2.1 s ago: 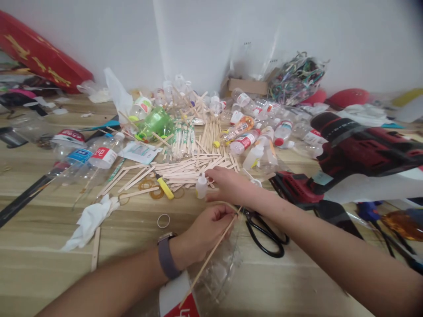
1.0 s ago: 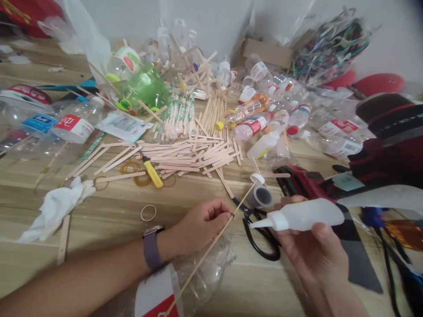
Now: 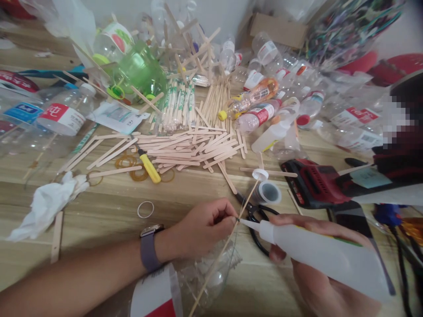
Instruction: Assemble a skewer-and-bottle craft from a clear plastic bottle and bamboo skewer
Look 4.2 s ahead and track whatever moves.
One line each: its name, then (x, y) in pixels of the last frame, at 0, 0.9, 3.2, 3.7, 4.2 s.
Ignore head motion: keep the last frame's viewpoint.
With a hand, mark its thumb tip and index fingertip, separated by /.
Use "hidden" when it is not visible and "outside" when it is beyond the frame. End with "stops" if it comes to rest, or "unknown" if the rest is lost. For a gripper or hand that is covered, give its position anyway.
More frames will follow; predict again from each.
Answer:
small white glue bottle: (324, 254) (321, 254) hidden hidden (314, 286)

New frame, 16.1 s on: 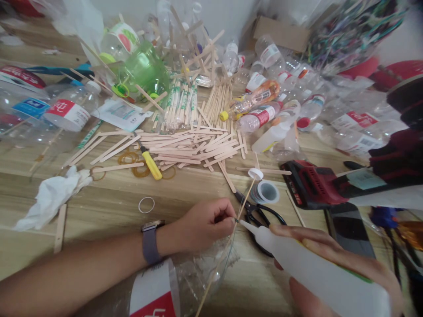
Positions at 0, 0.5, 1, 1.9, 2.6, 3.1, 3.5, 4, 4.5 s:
small white glue bottle: (317, 273) (318, 252) (315, 249) hidden (311, 245) (311, 244) (311, 240) (312, 238) (317, 240)
left hand: (231, 225)/(229, 227) (232, 224)/(230, 226) (233, 223)/(230, 226) (235, 221)/(229, 226) (237, 221)/(228, 225) (236, 221)/(229, 226) (237, 216)/(232, 224) stops
right hand: (284, 269)/(285, 247) (281, 252)/(301, 228) (280, 248)/(302, 228) unknown

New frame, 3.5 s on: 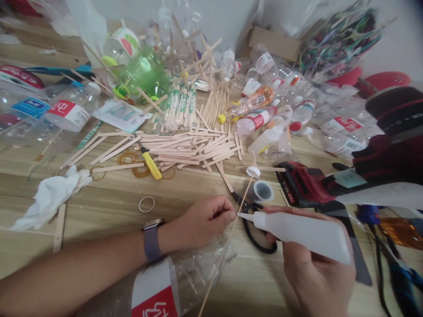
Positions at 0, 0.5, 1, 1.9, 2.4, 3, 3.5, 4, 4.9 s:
small white glue bottle: (301, 232) (302, 231) (307, 232) (310, 221) (287, 195) (202, 172) (196, 181) stops
bamboo skewer with white cap: (226, 245) (226, 244) (225, 245) (224, 245) (222, 249) (218, 262) (215, 261) (220, 258) (220, 255)
clear plastic bottle with red and white label: (158, 291) (158, 290) (158, 290) (158, 291) (157, 294) (155, 299) (154, 305) (162, 304) (162, 297)
left hand: (234, 214)/(229, 222) (234, 215)/(230, 222) (235, 214)/(230, 221) (236, 217)/(229, 224) (234, 221)/(228, 225) (231, 223)/(221, 228) (238, 219)/(233, 221) (241, 220)/(235, 223) (239, 219)/(234, 224)
right hand: (280, 230)/(291, 215) (276, 233)/(291, 214) (288, 233)/(293, 214) (320, 226)/(312, 204) (296, 207)/(283, 199) (198, 186)/(198, 171) (241, 172)/(239, 159) (229, 228)/(231, 233) (228, 222)/(239, 237)

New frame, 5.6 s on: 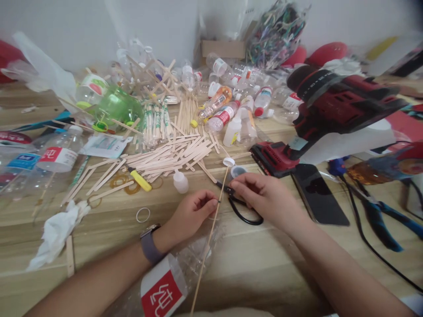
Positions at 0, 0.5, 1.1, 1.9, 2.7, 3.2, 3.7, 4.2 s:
bamboo skewer with white cap: (210, 240) (215, 241) (218, 242) (222, 242) (214, 241) stops
left hand: (218, 200)/(216, 208) (219, 204)/(221, 209) (219, 207)/(222, 210) (220, 208)/(225, 211) (217, 205)/(219, 209) (216, 206)/(219, 209) (214, 208)/(215, 214) (217, 205)/(215, 212)
right hand: (230, 184)/(233, 195) (219, 188)/(213, 201) (220, 203)/(216, 210) (222, 201)/(223, 208) (221, 200)/(225, 206) (221, 203)/(227, 207) (215, 195)/(216, 200) (217, 201)/(219, 208)

